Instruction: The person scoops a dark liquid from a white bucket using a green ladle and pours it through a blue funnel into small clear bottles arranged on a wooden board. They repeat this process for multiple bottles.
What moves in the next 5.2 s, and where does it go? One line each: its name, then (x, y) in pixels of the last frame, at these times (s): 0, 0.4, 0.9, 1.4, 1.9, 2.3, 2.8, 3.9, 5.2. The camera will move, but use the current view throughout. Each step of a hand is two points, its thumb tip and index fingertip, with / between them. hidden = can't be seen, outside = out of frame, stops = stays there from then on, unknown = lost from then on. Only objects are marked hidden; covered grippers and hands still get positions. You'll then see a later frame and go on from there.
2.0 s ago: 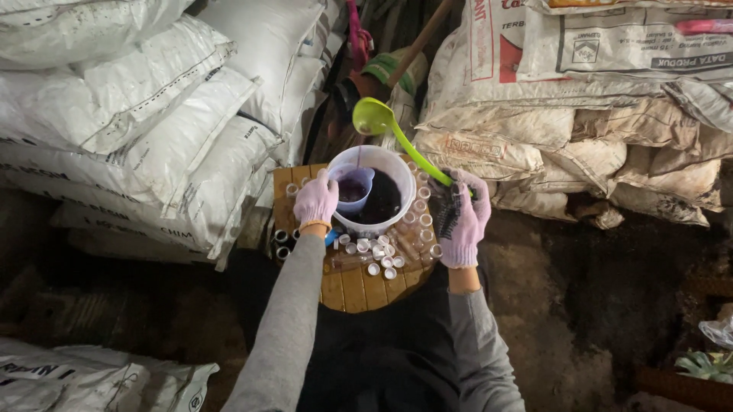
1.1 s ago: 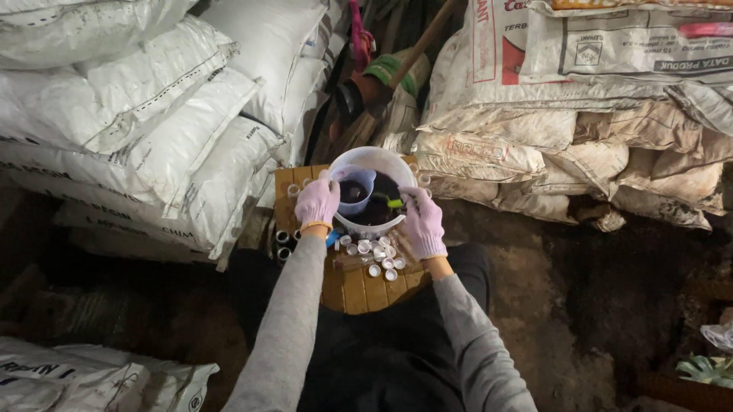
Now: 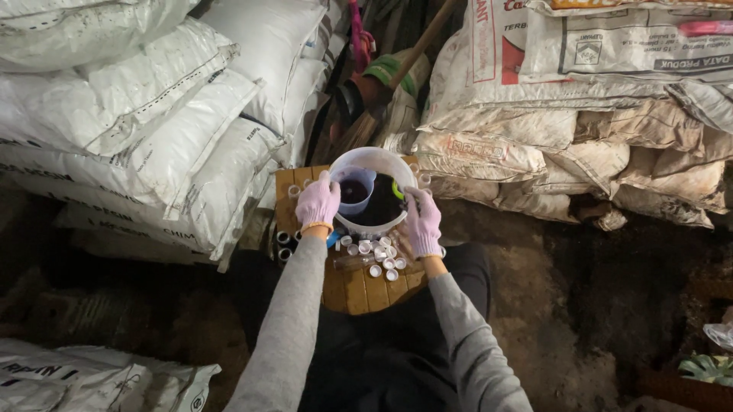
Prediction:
green plastic ladle: (396, 190) (403, 203) (416, 178) (399, 165) (389, 142) (402, 165) (394, 206) (394, 194) (411, 202)
right hand: (406, 194)/(405, 188) (436, 188)/(434, 190) (468, 172)/(463, 175) (454, 173)/(451, 174) (452, 181)/(448, 177) (433, 182)/(431, 176) (401, 205)/(400, 201) (397, 209)/(399, 201) (456, 180)/(457, 185)

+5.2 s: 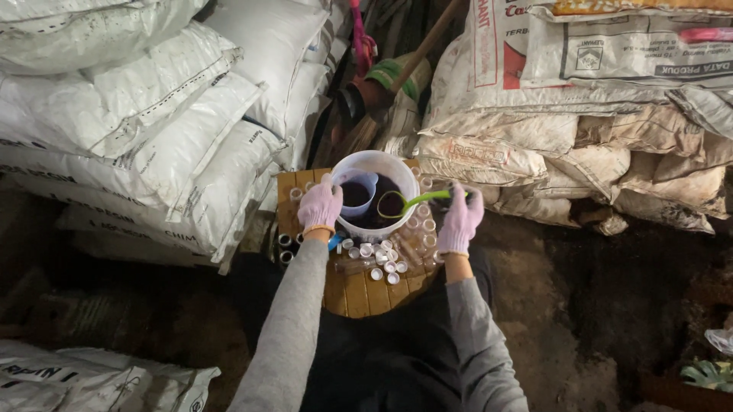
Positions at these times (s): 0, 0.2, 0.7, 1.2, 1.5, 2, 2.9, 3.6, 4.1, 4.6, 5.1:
green plastic ladle: (412, 201) (415, 192) (406, 170) (402, 137) (408, 150) (386, 198) stops
translucent pale blue measuring cup: (354, 192) (354, 193) (354, 194) (355, 193) (355, 192) (355, 190) (356, 187) (356, 190) (361, 194) (367, 222) (369, 289)
left hand: (336, 187)/(331, 191) (336, 187)/(331, 190) (336, 186)/(331, 189) (334, 186)/(331, 187) (335, 186)/(330, 188) (335, 185)/(330, 188) (336, 183)/(331, 183) (337, 184)/(333, 185) (339, 187)/(336, 189) (342, 213)/(336, 220) (353, 280)/(347, 281)
right hand: (458, 179)/(459, 184) (470, 173)/(472, 180) (458, 174)/(461, 177) (459, 175)/(460, 175) (459, 179)/(458, 179) (441, 211)/(446, 197) (468, 244)/(468, 247) (468, 234)/(469, 242) (452, 246)/(457, 235) (410, 224)/(404, 224) (389, 262)/(388, 259)

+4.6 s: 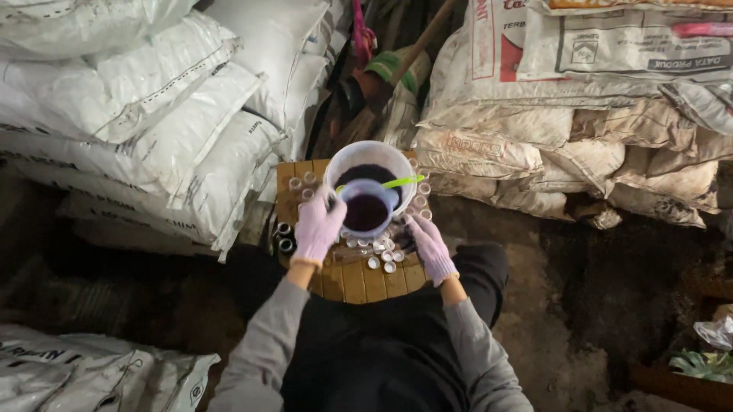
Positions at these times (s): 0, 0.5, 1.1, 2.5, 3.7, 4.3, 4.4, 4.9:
translucent pale blue measuring cup: (365, 209) (367, 279) (364, 280) (364, 280) (364, 280) (364, 280) (365, 277) (370, 259)
blue plastic funnel: (332, 228) (332, 228) (332, 228) (333, 224) (347, 253) (346, 255) (348, 253) (348, 246)
left hand: (340, 202)/(335, 208) (351, 270)/(345, 271) (349, 255)/(347, 256) (351, 269)/(345, 251) (352, 260)/(347, 244) (353, 268)/(347, 258) (354, 265)/(347, 257) (354, 257)/(348, 248)
right hand: (408, 214)/(402, 215) (387, 252)/(386, 250) (376, 246)/(380, 245) (346, 232)/(344, 229) (363, 271)/(356, 257) (375, 262)/(377, 260) (373, 256)/(373, 255) (383, 243)/(386, 244)

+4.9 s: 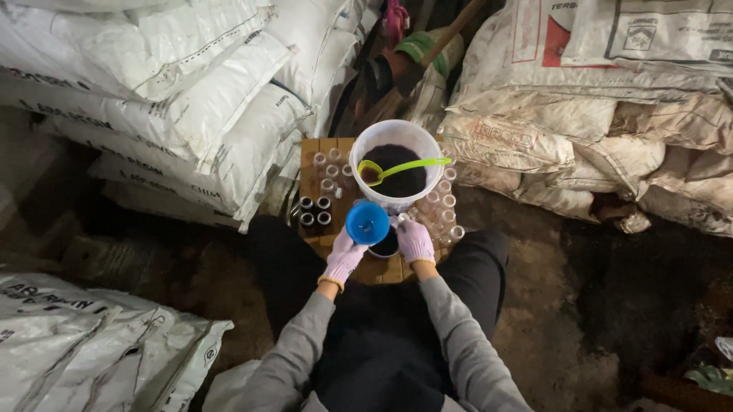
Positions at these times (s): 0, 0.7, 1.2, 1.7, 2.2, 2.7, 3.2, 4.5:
green plastic ladle: (400, 167) (397, 167) (401, 157) (381, 155) (385, 155) (400, 162) (416, 219) (394, 237)
right hand: (398, 227)/(401, 228) (428, 161)/(446, 162) (421, 170)/(428, 160) (392, 165)/(391, 144) (387, 152)/(389, 145) (400, 187)/(386, 174) (440, 229)/(425, 223) (386, 261)/(382, 254)

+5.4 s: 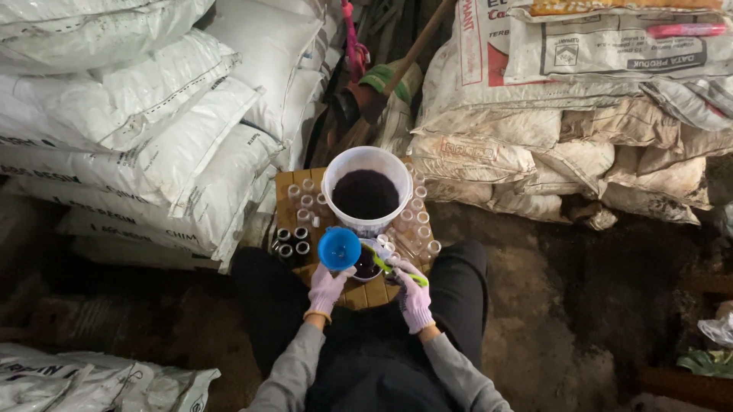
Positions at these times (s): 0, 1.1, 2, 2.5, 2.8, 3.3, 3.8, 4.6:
green plastic ladle: (385, 267) (387, 265) (382, 266) (399, 257) (406, 241) (366, 243) (362, 243) (402, 230)
right hand: (396, 268)/(394, 260) (400, 263)/(394, 257) (384, 276)/(377, 267) (419, 256)/(413, 253) (431, 246)/(424, 241) (379, 255)/(372, 247) (381, 266)/(367, 258) (422, 244)/(411, 235)

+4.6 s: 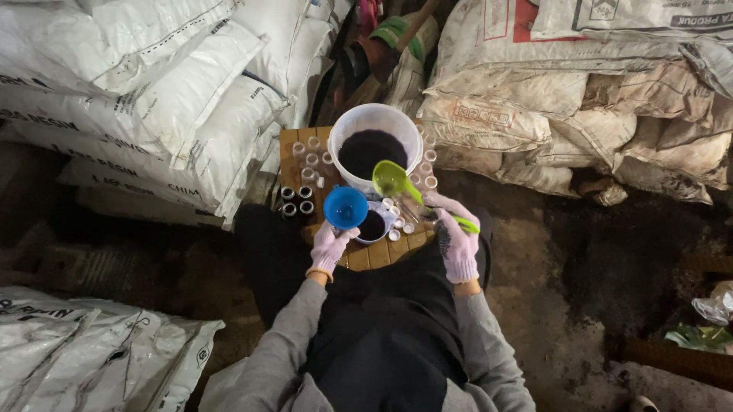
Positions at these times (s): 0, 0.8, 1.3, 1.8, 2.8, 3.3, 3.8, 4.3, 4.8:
green plastic ladle: (416, 196) (389, 233) (398, 223) (398, 217) (387, 231) (411, 218) (394, 194) (376, 205) (408, 193)
right hand: (435, 212)/(424, 201) (379, 239)/(376, 229) (417, 220)/(415, 215) (411, 239)/(404, 230) (395, 240)/(387, 230) (437, 215)/(432, 215) (419, 210)/(406, 198) (401, 234)/(386, 226) (428, 215)/(415, 207)

